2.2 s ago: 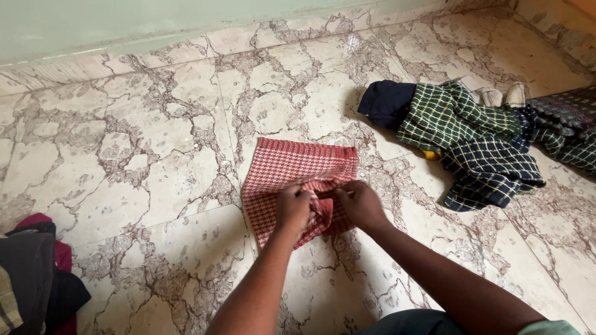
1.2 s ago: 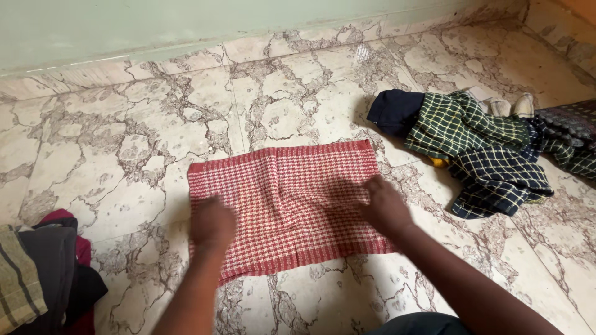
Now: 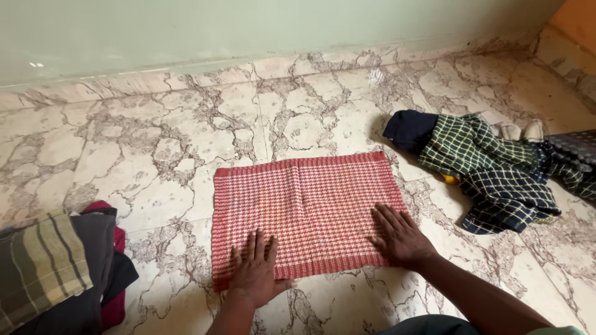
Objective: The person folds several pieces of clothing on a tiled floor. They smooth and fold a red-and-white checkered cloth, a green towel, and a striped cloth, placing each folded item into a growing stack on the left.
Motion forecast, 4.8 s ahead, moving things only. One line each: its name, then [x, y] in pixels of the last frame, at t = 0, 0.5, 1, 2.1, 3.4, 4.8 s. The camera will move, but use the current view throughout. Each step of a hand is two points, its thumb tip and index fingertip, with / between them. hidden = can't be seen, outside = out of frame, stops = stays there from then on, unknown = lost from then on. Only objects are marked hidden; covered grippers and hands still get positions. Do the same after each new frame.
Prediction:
left hand: [294, 278]/[271, 239] [255, 266]/[259, 244] [309, 230]/[298, 210] [296, 245]/[275, 220] [303, 237]/[284, 215] [298, 232]/[280, 210]
right hand: [372, 236]/[377, 207] [376, 240]/[385, 209] [307, 233]/[305, 206] [307, 231]/[320, 204] [302, 239]/[305, 210] [306, 228]/[311, 204]

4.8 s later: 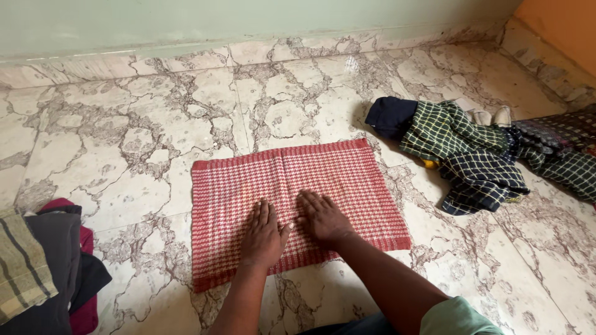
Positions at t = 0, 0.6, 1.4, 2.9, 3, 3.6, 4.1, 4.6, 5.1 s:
left hand: [288, 223]/[268, 202] [294, 227]/[281, 206] [297, 225]/[282, 203] [289, 236]/[266, 212] [284, 238]/[261, 215] [288, 235]/[273, 214] [292, 235]/[270, 214] [289, 235]/[269, 213] [296, 231]/[278, 211]
right hand: [297, 218]/[300, 195] [295, 223]/[294, 199] [302, 214]/[307, 190] [294, 242]/[295, 212] [297, 241]/[299, 213] [293, 266]/[286, 244] [310, 242]/[320, 215] [319, 227]/[332, 203] [306, 227]/[311, 206]

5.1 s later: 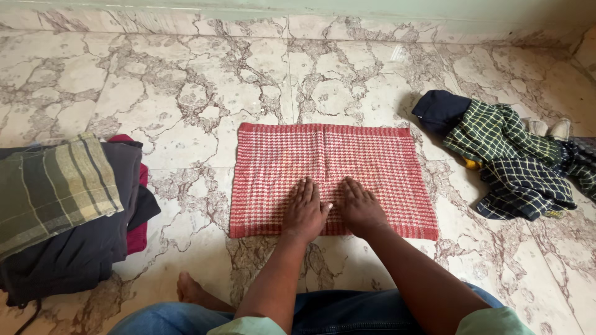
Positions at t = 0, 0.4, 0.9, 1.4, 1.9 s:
left hand: [329, 202]/[314, 181] [333, 190]/[319, 172] [332, 174]/[317, 155] [340, 170]/[327, 152] [336, 170]/[331, 153]
right hand: [339, 199]/[346, 182] [343, 192]/[346, 172] [356, 178]/[363, 165] [339, 177]/[338, 160] [346, 173]/[350, 158]

